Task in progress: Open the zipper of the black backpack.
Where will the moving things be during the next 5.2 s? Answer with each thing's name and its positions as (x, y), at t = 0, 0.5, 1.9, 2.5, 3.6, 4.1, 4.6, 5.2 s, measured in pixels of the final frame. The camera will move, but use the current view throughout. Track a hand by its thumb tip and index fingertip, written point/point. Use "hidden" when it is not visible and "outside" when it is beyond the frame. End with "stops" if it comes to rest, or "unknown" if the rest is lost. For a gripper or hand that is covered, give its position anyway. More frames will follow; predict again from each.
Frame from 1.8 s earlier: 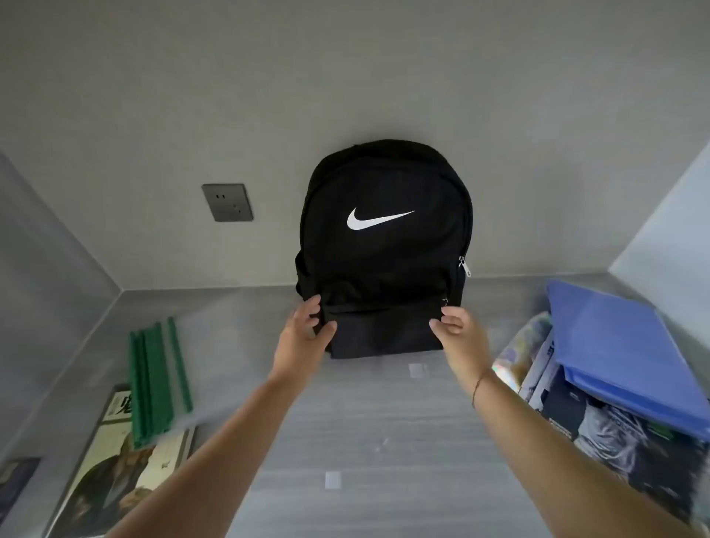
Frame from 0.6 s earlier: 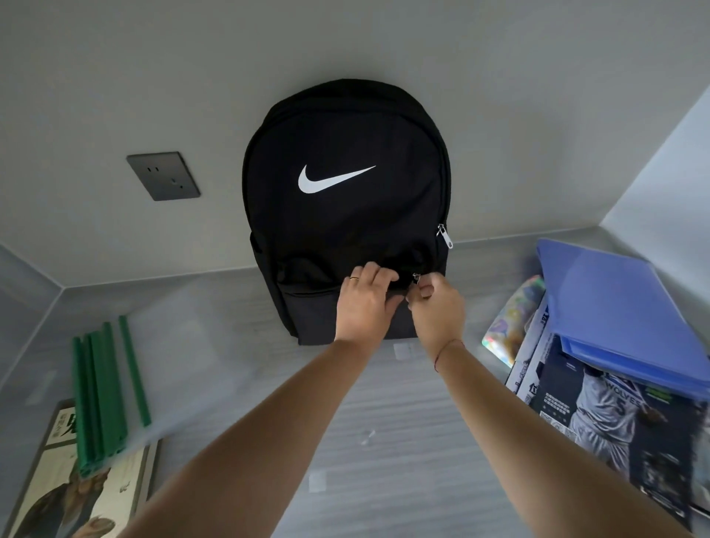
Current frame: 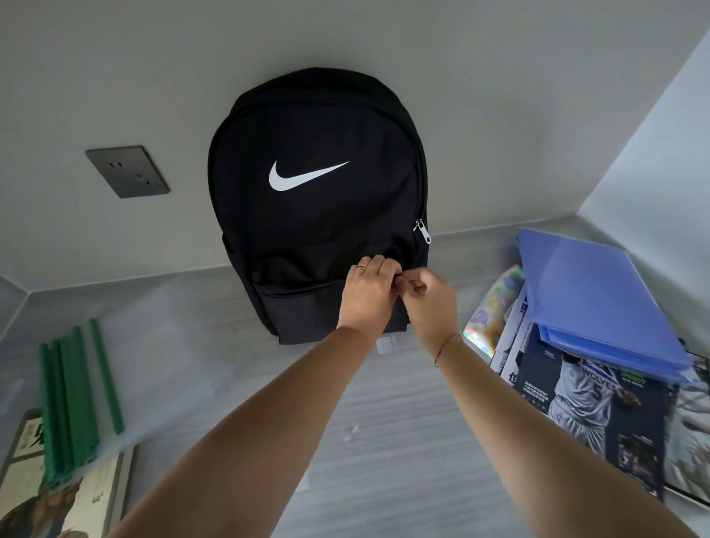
black Nike backpack: (319, 206) (330, 209) (328, 216) (330, 230) (329, 247) (327, 255) (344, 254) (324, 282)
left hand: (391, 281)/(393, 278) (285, 164)/(213, 134) (440, 219)/(429, 232) (319, 84)/(320, 94) (196, 218)/(197, 228) (215, 224)/(221, 236) (259, 291)/(249, 262) (303, 304)/(306, 318)
right hand: (400, 277)/(395, 278) (416, 229)/(430, 231) (421, 259)/(424, 250) (416, 230)/(428, 237) (405, 148)/(413, 154) (287, 160)/(290, 155) (333, 148)/(331, 144) (336, 179)/(315, 111)

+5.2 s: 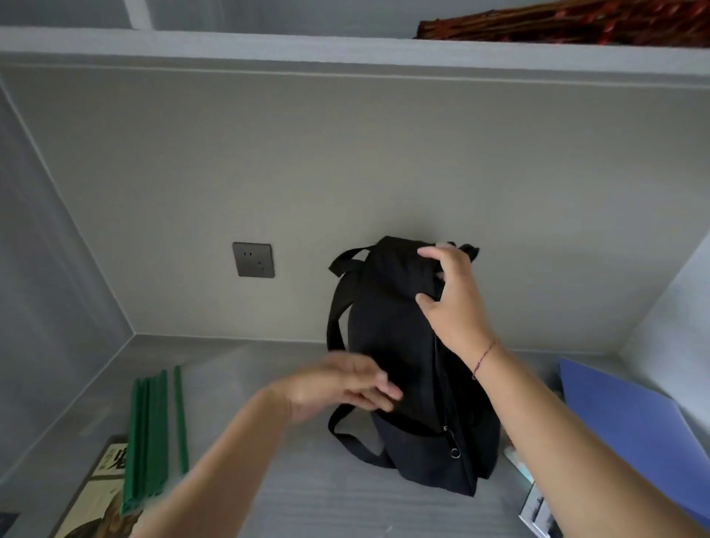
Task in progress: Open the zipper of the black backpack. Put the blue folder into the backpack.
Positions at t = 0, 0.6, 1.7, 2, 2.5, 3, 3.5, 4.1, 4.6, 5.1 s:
black Nike backpack: (413, 366) (393, 376) outside outside (413, 489) (393, 440) stops
stack of blue folders: (638, 427) (638, 427) (638, 427) (638, 427) (638, 427) (638, 427) (638, 427) (642, 441) (658, 415) (563, 414)
left hand: (392, 380)/(391, 391) (359, 255)/(347, 236) (345, 437)/(329, 439) (323, 463)/(268, 456) (356, 366)/(341, 376) (395, 403)/(361, 369) (568, 421)/(565, 433) (586, 430)/(575, 425) (608, 414)/(590, 393) (518, 427)/(494, 400)
right hand: (420, 296)/(416, 254) (431, 324)/(390, 290) (456, 472)/(460, 486) (431, 537)/(482, 503) (471, 385)/(474, 400) (487, 415)/(506, 410) (698, 441)/(690, 448) outside (703, 443)/(694, 444) (613, 443)/(606, 426)

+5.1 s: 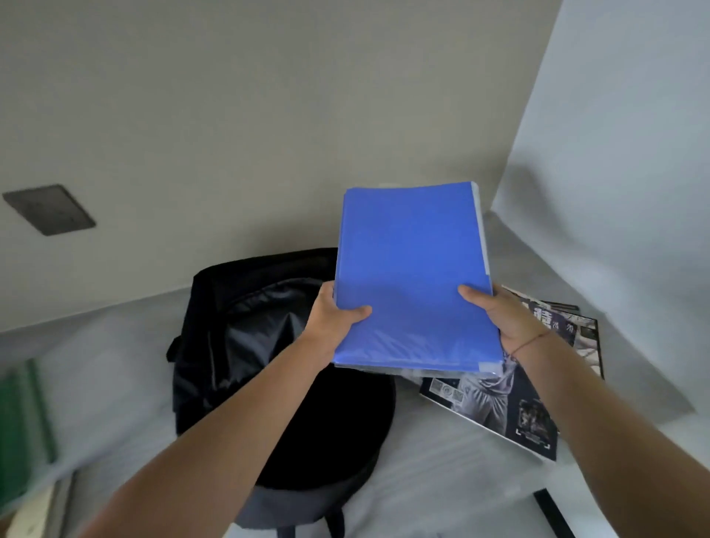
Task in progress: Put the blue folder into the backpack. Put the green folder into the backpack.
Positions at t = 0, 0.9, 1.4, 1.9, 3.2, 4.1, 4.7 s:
black Nike backpack: (277, 383) (277, 383) (283, 354) (280, 351) (283, 372) (282, 366) (282, 366)
stack of blue folders: (414, 277) outside (337, 523) (322, 469) (305, 398) (364, 391) (364, 391)
clear folders with green spines: (55, 416) (55, 416) (55, 416) (55, 416) (55, 416) (55, 416) (51, 446)
left hand: (372, 303)/(351, 286) (250, 402)/(257, 353) (262, 385)/(257, 368) (253, 367)/(250, 365) (282, 367)/(284, 359) outside (3, 463)/outside
right hand: (458, 288)/(454, 276) outside/(382, 528) (377, 516)/(369, 506) (349, 448)/(359, 444) (343, 384)/(347, 382) (85, 476)/(50, 429) (42, 515)/outside

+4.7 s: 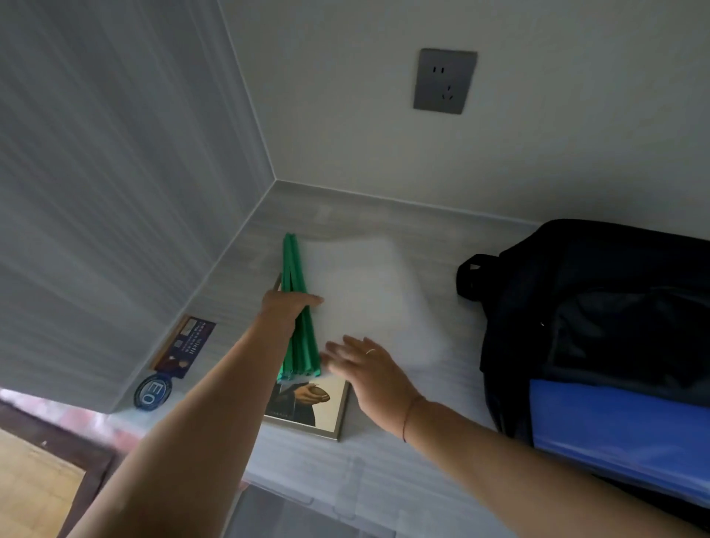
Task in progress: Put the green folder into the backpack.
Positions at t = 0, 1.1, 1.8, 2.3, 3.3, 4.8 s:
clear folders with green spines: (349, 305) (382, 260) (404, 235) (603, 377) outside (632, 505)
left hand: (325, 300)/(295, 300) (331, 297)/(325, 274) (361, 272)/(342, 267) (549, 348)/(522, 348) (578, 357)/(584, 345) (620, 354)/(627, 348)
right hand: (357, 365)/(319, 348) (444, 279)/(441, 259) (454, 271)/(450, 263) (687, 392)/(669, 363) outside outside

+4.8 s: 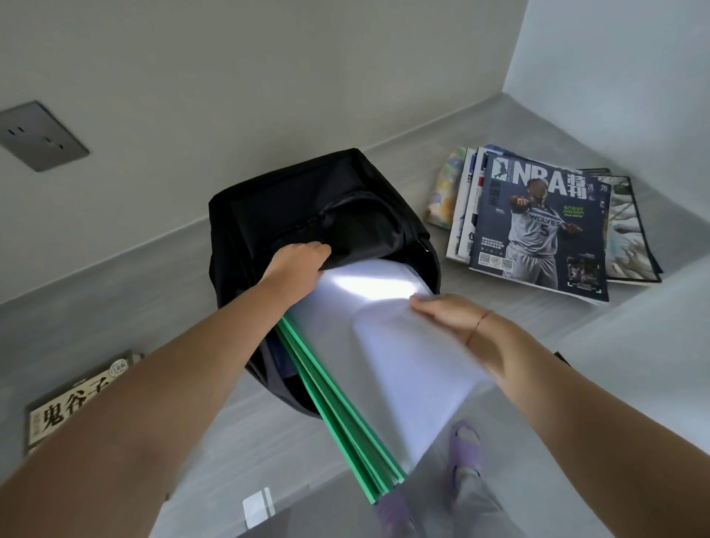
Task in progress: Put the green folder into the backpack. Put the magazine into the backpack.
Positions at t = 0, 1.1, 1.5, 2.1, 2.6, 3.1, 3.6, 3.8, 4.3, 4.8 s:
black Nike backpack: (324, 261) (322, 265) (323, 264) (320, 272) (302, 269) stops
clear folders with green spines: (372, 355) (352, 348) (351, 343) (330, 307) (323, 295) stops
stack of NBA magazines: (536, 225) (536, 225) (536, 225) (536, 225) (536, 225) (534, 229) (511, 232) (517, 222) (518, 202) (516, 223)
left hand: (317, 265)/(318, 257) (300, 282)/(294, 270) (303, 274)/(299, 273) (294, 276)/(295, 268) (434, 232)/(426, 218) (486, 201)/(458, 191) (497, 188)/(469, 182) (505, 182)/(487, 171) (487, 190)/(486, 170) (490, 208)/(481, 200)
right hand: (408, 300)/(403, 312) (432, 349)/(413, 349) (373, 387)/(363, 393) (329, 319)/(327, 325) (499, 241)/(489, 235) (590, 216)/(594, 214) (557, 203)/(564, 202) (557, 188)/(555, 189) (588, 181)/(576, 158) (546, 251)/(548, 227)

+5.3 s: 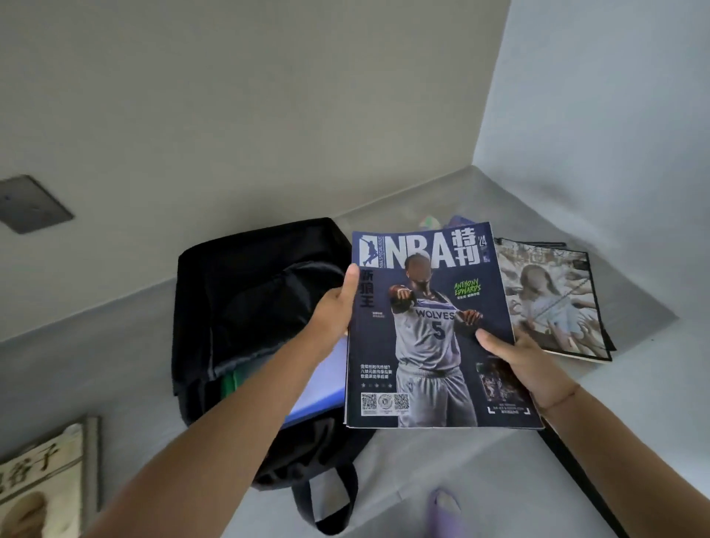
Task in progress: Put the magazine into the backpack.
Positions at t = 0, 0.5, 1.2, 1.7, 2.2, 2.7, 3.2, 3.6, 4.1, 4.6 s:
black Nike backpack: (272, 344) (285, 328) (290, 337) (299, 339) (295, 345) (252, 324) stops
stack of NBA magazines: (433, 327) (355, 450) (304, 357) (302, 347) (305, 341) (267, 363) stops
stack of magazines with beige cover: (549, 300) (549, 300) (549, 300) (549, 300) (549, 300) (549, 300) (531, 303) (547, 256) (542, 270) (534, 279)
left hand: (363, 267)/(373, 302) (239, 313)/(229, 331) (227, 303)/(204, 332) (240, 312)/(245, 318) (277, 322)/(284, 297) (466, 294)/(466, 285) (522, 280)/(512, 282) (529, 256)/(528, 239) (515, 269)/(511, 254) (517, 285)/(511, 269)
right hand: (473, 333)/(464, 324) (389, 445)/(376, 437) (317, 347)/(322, 342) (339, 348)/(331, 332) (332, 320)/(329, 317) (536, 292)/(536, 285) (566, 299)/(565, 292) (572, 261)/(568, 256) (572, 269)/(565, 253) (558, 297)/(553, 290)

